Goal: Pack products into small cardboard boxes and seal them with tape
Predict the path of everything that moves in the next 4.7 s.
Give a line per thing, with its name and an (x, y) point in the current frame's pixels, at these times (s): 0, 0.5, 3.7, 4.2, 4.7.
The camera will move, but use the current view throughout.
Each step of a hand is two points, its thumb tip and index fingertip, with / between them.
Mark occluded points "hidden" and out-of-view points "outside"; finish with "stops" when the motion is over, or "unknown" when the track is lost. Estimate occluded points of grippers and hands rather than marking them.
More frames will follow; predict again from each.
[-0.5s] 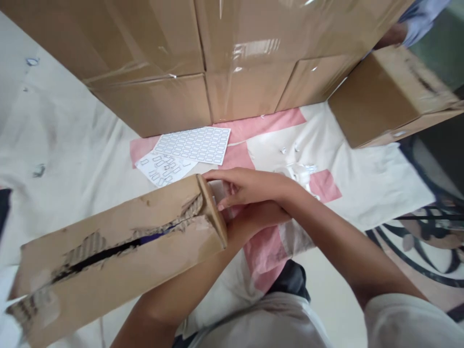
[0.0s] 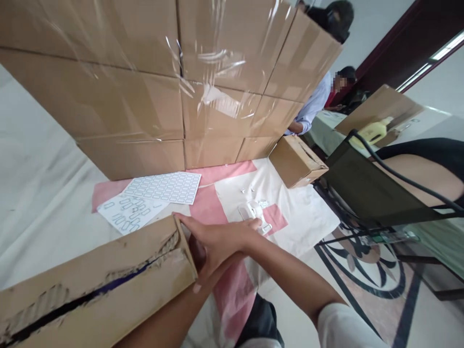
cardboard box with torn seam: (94, 290) (235, 177) (296, 204) stops
cardboard box with shiny tape patches: (297, 161) (297, 161) (116, 207) (187, 271) (196, 288)
yellow snack box: hidden hidden outside (23, 342) (78, 308)
right hand: (203, 288)/(173, 214) (271, 236)/(273, 211) (88, 336)/(48, 347) (227, 316)/(221, 295) outside/(223, 285)

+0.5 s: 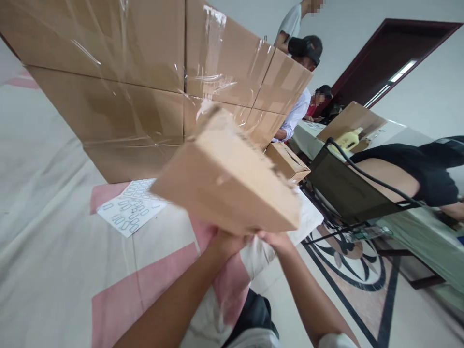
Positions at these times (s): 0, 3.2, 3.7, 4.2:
cardboard box with torn seam: (228, 179) (283, 200) stops
cardboard box with shiny tape patches: (288, 161) (120, 206) (187, 265) (198, 277)
yellow snack box: hidden (36, 320) (84, 286) (136, 249)
right hand: (262, 227)/(264, 207) (124, 292)/(94, 298) (227, 294)/(221, 277) (234, 320)/(223, 266)

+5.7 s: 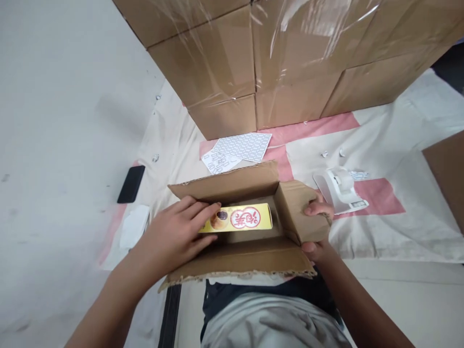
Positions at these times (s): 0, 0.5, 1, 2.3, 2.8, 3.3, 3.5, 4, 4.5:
cardboard box with shiny tape patches: (243, 224) (242, 225) (241, 229) (216, 205) (219, 202) (207, 207) stops
yellow snack box: (233, 217) (209, 204) stops
left hand: (214, 230)/(218, 207) (198, 237)/(199, 210) (186, 222)/(196, 207) (184, 218)/(184, 197) (226, 225)/(228, 198) (217, 240)/(224, 218) (319, 275)/(339, 259) (365, 214)/(354, 169) (361, 209)/(350, 169)

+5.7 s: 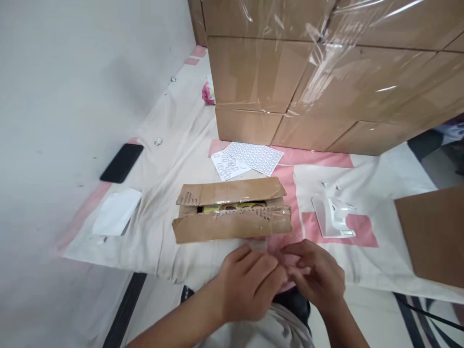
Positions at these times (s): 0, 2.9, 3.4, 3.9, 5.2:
cardboard box with shiny tape patches: (232, 211) (240, 187) (232, 195) (221, 216) (229, 226)
right hand: (291, 260)/(303, 274) (251, 237)/(285, 179) (294, 202)/(278, 179) (273, 181)/(266, 181) (265, 183)/(262, 187)

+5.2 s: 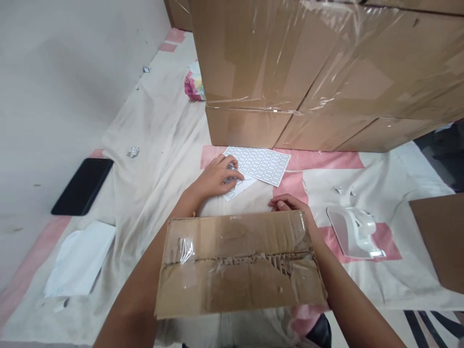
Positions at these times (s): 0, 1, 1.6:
cardboard box with shiny tape patches: (239, 263) (238, 260) (247, 254)
small label sticker: hidden (225, 169) (332, 274)
left hand: (235, 180)/(242, 181) (224, 169)/(220, 172) (301, 310)/(333, 281)
right hand: (277, 201)/(272, 204) (297, 205)/(291, 201) (316, 284)/(322, 256)

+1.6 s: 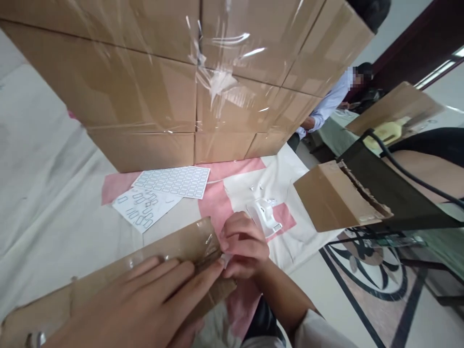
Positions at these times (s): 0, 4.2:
cardboard box with shiny tape patches: (130, 285) (159, 267)
left hand: (192, 311)/(223, 266) (231, 337)/(236, 268)
right hand: (218, 276)/(218, 248) (226, 330)/(245, 223)

